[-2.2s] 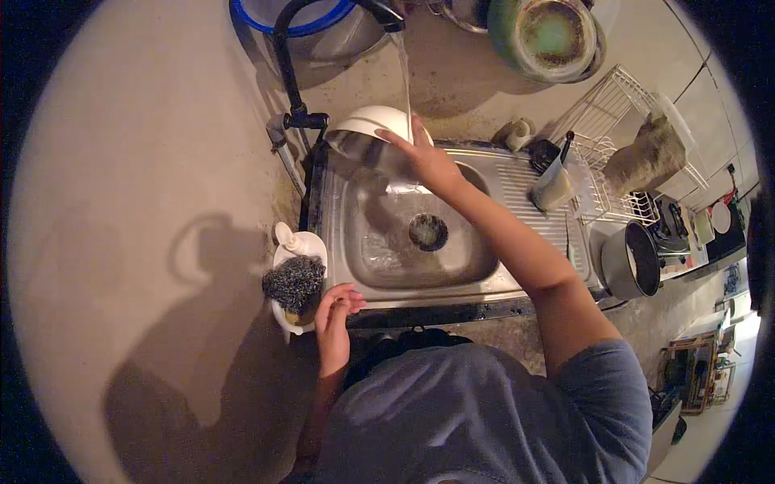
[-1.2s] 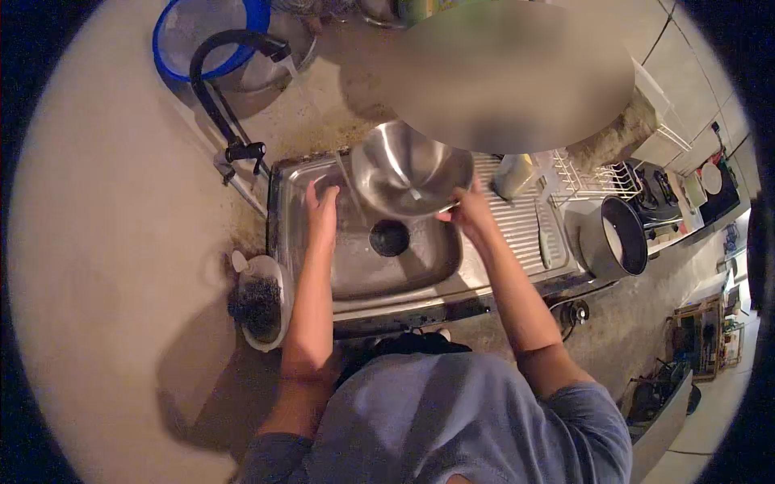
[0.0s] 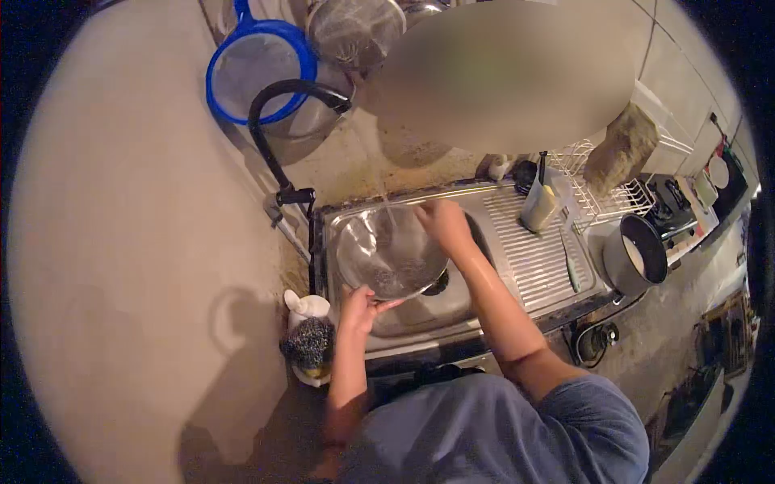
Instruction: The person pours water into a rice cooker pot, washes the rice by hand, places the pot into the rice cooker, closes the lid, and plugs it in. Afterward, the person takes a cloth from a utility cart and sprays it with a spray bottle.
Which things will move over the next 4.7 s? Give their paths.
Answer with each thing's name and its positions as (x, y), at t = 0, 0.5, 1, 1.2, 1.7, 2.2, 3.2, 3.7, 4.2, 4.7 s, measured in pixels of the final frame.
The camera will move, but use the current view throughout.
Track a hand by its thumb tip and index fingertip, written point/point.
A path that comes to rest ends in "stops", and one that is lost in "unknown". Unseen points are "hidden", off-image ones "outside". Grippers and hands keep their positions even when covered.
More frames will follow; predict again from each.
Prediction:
stainless steel bowl with white exterior: (390, 250) (404, 245) (408, 249) (423, 247) (450, 249) (426, 249) (407, 221) (401, 218) (392, 233) (389, 249)
left hand: (372, 290)/(379, 282) (383, 287)/(390, 278) (391, 295)/(392, 287) (409, 293)/(409, 295) (430, 299)/(429, 289) (413, 294)/(395, 274) (355, 313)/(356, 298) (345, 316)/(350, 301) (340, 327)/(345, 310) (334, 331)/(339, 315)
right hand: (416, 212)/(422, 207) (586, 305)/(571, 298) (547, 432)/(548, 437) (576, 374)/(576, 376) (508, 246)/(487, 245) (475, 253)/(452, 258) (455, 242)/(432, 244) (448, 238)/(426, 238) (442, 246)/(418, 245) (438, 261)/(416, 261)

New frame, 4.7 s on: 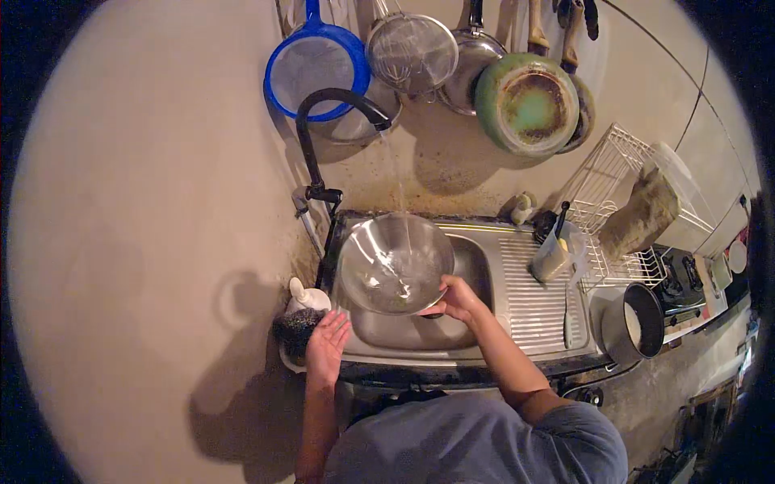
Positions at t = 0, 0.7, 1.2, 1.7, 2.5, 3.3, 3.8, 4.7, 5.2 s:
stainless steel bowl with white exterior: (397, 264) (396, 266) (400, 262) (407, 248) (489, 293) (687, 345) (687, 320) (701, 293) (705, 345)
left hand: (327, 325)/(335, 312) (325, 320)/(334, 309) (316, 278)/(328, 264) (323, 223)/(331, 217) (376, 209)/(372, 195) (630, 339)/(637, 322) (627, 347)/(636, 322) (633, 335)/(640, 320) (607, 324)/(605, 318)
right hand: (439, 286)/(419, 281) (439, 291)/(419, 284) (442, 288)/(422, 283) (445, 279)/(424, 271) (517, 342)/(503, 328) (682, 378)/(690, 370) (685, 354)/(697, 346) (703, 322)/(717, 323) (691, 377)/(691, 377)

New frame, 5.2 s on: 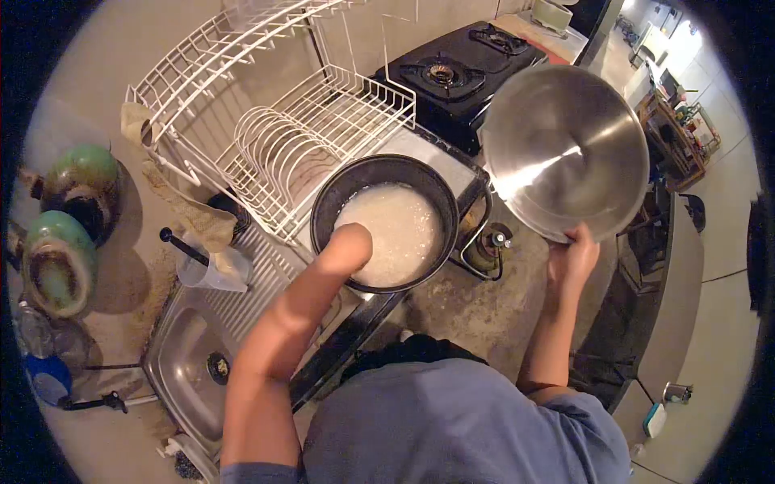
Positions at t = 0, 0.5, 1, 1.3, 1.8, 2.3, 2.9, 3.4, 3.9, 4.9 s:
stainless steel bowl with white exterior: (566, 154) (605, 186) (600, 193) (600, 197) (555, 188) (484, 160) (452, 153) stops
dark rice cooker inner pot: (385, 224) (385, 224) (385, 224) (385, 224) (385, 224) (384, 224) (376, 249) (361, 272) (286, 328) (211, 389)
left hand: (350, 255)/(348, 243) (361, 244)/(361, 235) (381, 235)/(389, 224) (398, 242)/(415, 213) (364, 267)/(356, 265) (333, 264)/(311, 242) (335, 290)/(336, 275) (312, 312)/(305, 291) (244, 377)/(223, 349) (202, 424)/(188, 399)
right hand: (573, 226)/(574, 223) (601, 253)/(606, 250) (598, 263)/(604, 259) (599, 265)/(605, 258) (580, 242)/(568, 234) (512, 195)/(501, 192) (478, 184)/(477, 195) (419, 253)/(414, 216) (321, 323)/(310, 275) (171, 401)/(154, 373)

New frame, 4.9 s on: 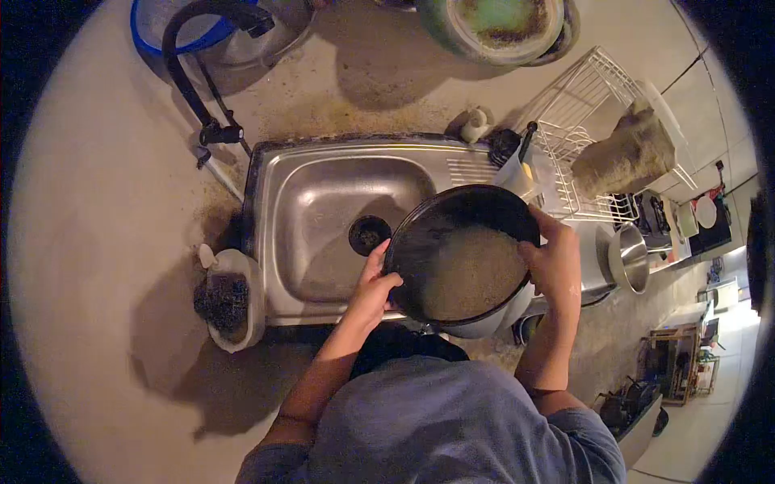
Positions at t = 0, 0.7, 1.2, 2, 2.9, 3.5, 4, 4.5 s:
dark rice cooker inner pot: (464, 259) (452, 261) (461, 267) (462, 265) (613, 403) (633, 410) (661, 388) (676, 366)
left hand: (401, 281)/(396, 241) (385, 275)/(378, 230) (395, 285)/(395, 242) (407, 267)/(407, 206) (611, 386)/(623, 363) (649, 392)/(659, 378) (673, 370)/(678, 362) (686, 351)/(687, 342)
right hand: (527, 242)/(531, 204) (525, 262)/(531, 225) (523, 255)/(532, 214) (530, 300)/(548, 262) (635, 438)/(647, 427) (634, 443)/(642, 441) (661, 416)/(667, 414) (683, 385)/(687, 382)

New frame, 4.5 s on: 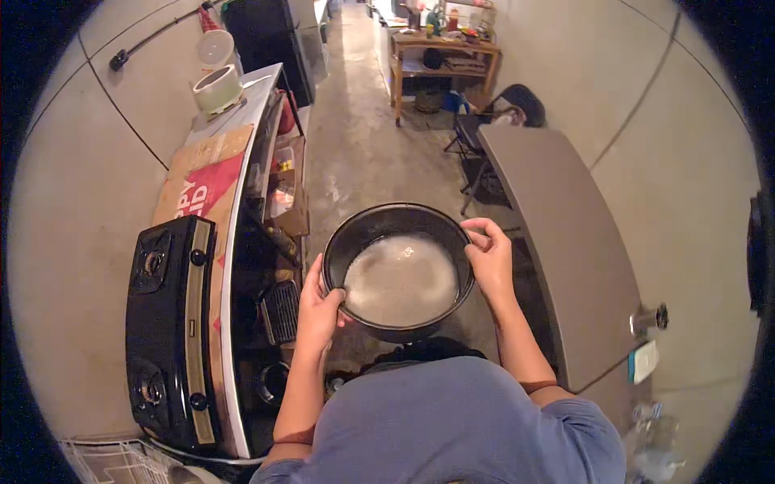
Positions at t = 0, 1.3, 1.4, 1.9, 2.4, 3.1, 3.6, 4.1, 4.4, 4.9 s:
dark rice cooker inner pot: (398, 271) (279, 71) (272, 74) (248, 93) (242, 98) (239, 95) (249, 91) (281, 70) (295, 64) (296, 57)
left hand: (344, 294)/(324, 256) (264, 86)/(252, 84) (259, 89)/(247, 88) (239, 106)/(227, 107) (232, 109)/(222, 111) (226, 110)/(224, 115) (228, 100)/(227, 105) (265, 72)/(264, 74) (285, 60)/(285, 63) (279, 55)/(279, 58)
right hand: (467, 249)/(463, 226) (304, 57)/(298, 54) (295, 61)/(289, 57) (265, 80)/(260, 78) (299, 107)/(300, 112) (245, 81)/(244, 82) (266, 79)/(267, 77) (301, 62)/(305, 60) (314, 58)/(319, 56) (319, 50)/(322, 47)

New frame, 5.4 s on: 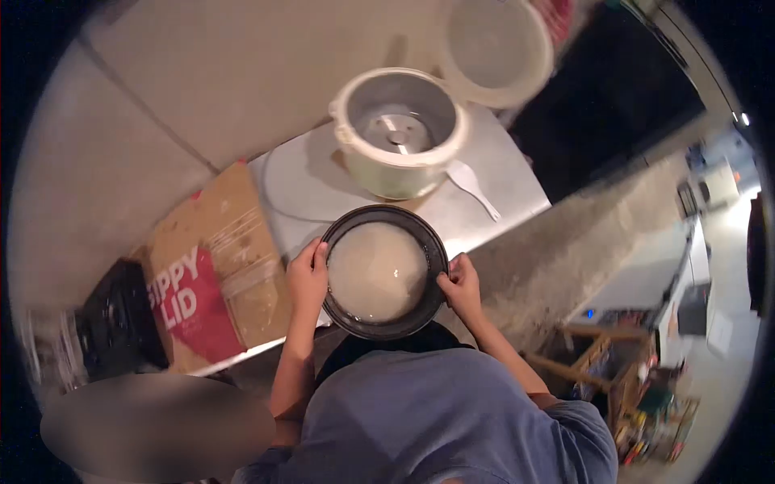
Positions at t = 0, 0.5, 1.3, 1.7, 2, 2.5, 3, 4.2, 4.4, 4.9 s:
dark rice cooker inner pot: (383, 272) (328, 273) (328, 274) (328, 275) (329, 274) (329, 273) (330, 274) (326, 272) stops
left hand: (323, 243)/(318, 238) (273, 270)/(271, 267) (272, 270)/(272, 265) (272, 271)/(272, 266) (273, 270)/(272, 265) (273, 270)/(272, 264) (272, 270)/(272, 264) (273, 262)/(275, 256) stops
right hand: (441, 274)/(452, 270) (337, 243)/(336, 234) (330, 268)/(331, 265) (331, 311)/(327, 310) (353, 276)/(346, 280) (364, 296)/(365, 290) (331, 276)/(325, 273) (324, 227)/(338, 263) (325, 229)/(336, 264) (322, 267)/(335, 256)

